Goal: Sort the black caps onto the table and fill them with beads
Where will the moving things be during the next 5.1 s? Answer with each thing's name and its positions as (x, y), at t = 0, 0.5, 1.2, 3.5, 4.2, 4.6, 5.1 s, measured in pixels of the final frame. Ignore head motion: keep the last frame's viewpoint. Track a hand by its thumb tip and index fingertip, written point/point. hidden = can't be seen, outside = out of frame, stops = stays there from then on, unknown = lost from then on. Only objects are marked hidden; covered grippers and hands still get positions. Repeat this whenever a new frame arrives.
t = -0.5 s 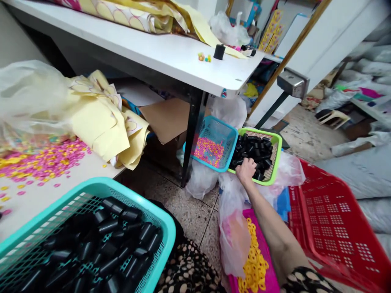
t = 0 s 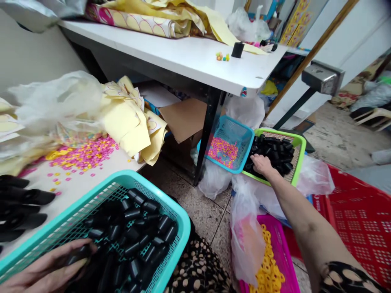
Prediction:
black plastic cap: hidden (95, 273) outside hidden hidden hidden hidden
black plastic cap: hidden hidden hidden hidden hidden (109, 245) (154, 232)

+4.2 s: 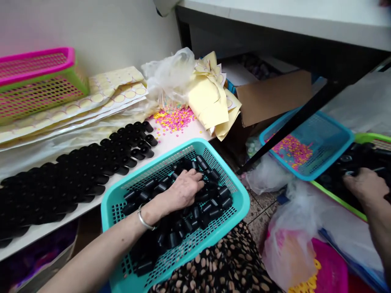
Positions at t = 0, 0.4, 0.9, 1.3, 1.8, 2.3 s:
black plastic cap: hidden (191, 183) (237, 187) (226, 187) (214, 183) (218, 186)
black plastic cap: hidden hidden (305, 173) (254, 191) (243, 192) (236, 183)
black plastic cap: hidden hidden (329, 171) (267, 183) (250, 182) (249, 189)
left hand: (193, 192)/(198, 194) (200, 192)/(199, 181) (249, 200)/(248, 186) (239, 199)/(242, 184) (223, 194)/(224, 180) (228, 192)/(228, 184)
right hand: (333, 165)/(356, 175) (353, 158)/(354, 168) (325, 169)/(309, 165) (260, 181)/(247, 178) (244, 181)/(235, 178) (244, 183)/(247, 173)

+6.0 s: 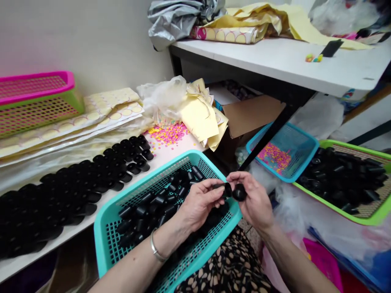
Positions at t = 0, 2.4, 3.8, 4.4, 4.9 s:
black plastic cap: hidden hidden hidden (195, 201) (175, 219)
black plastic cap: hidden hidden (296, 173) (211, 198) hidden
black plastic cap: hidden hidden (316, 179) (227, 199) (245, 192)
right hand: (244, 179)/(232, 177) (314, 168)/(318, 167) (320, 181)/(311, 179) (236, 197)/(227, 191) (241, 174)/(237, 178)

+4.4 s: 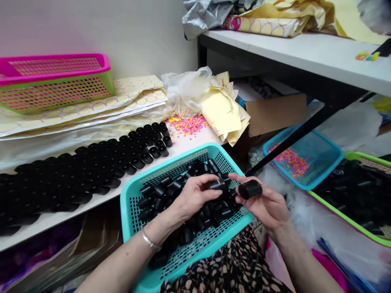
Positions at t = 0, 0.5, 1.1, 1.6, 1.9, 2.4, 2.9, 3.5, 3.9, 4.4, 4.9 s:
black plastic cap: (217, 187) (198, 200) (181, 191) hidden hidden hidden hidden hidden hidden hidden hidden
black plastic cap: (250, 190) (268, 187) (332, 232) (346, 248) (269, 187) (258, 191) (241, 195) (233, 193) (217, 180) (178, 146) (177, 144)
black plastic cap: hidden hidden hidden hidden hidden (231, 190) (217, 185) (218, 184) (194, 182) (165, 181) (177, 181)
left hand: (224, 195)/(225, 182) (195, 205)/(204, 194) (180, 185)/(188, 184) (221, 198)/(218, 196) (233, 200)/(243, 194) (240, 200)/(241, 185) (230, 183)/(225, 179) (230, 186)/(227, 177) (213, 184)/(212, 177) (165, 174)/(168, 173) (179, 181)/(179, 175)
right hand: (260, 189)/(250, 182) (265, 168)/(260, 172) (305, 213)/(320, 233) (333, 218)/(333, 214) (277, 187)/(274, 171) (261, 189)/(257, 182) (231, 209)/(235, 185) (224, 198)/(222, 180) (214, 183)/(212, 172) (179, 148)/(177, 144) (227, 194)/(219, 196)

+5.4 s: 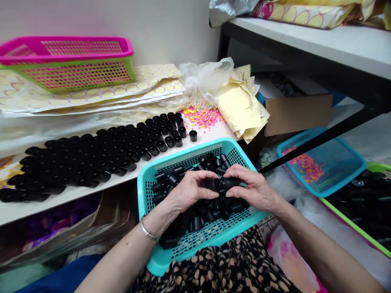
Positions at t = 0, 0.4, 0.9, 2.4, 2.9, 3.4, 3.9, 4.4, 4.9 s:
black plastic cap: (209, 184) (206, 174) (201, 171) (206, 176) (198, 165) (184, 115) (184, 141) hidden hidden
black plastic cap: (229, 184) (227, 181) (221, 182) hidden hidden hidden hidden hidden hidden
left hand: (220, 196)/(221, 181) (213, 177)/(211, 168) (211, 174)/(203, 169) (203, 167)/(210, 170) (203, 160)/(198, 158) (191, 113)/(186, 110) (187, 141)/(186, 146) (189, 142)/(187, 145) (184, 139)/(184, 143)
right hand: (227, 193)/(226, 183) (227, 189)/(224, 178) (217, 188)/(215, 180) (271, 172)/(275, 170) unknown

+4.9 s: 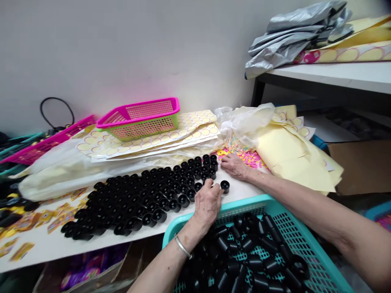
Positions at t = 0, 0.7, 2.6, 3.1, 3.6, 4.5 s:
black plastic cap: hidden hidden (232, 249) hidden hidden outside
left hand: (221, 190)/(220, 194) (215, 195)/(216, 193) (237, 260)/(234, 244) unknown
right hand: (221, 168)/(222, 172) (221, 191)/(220, 188) outside outside outside outside

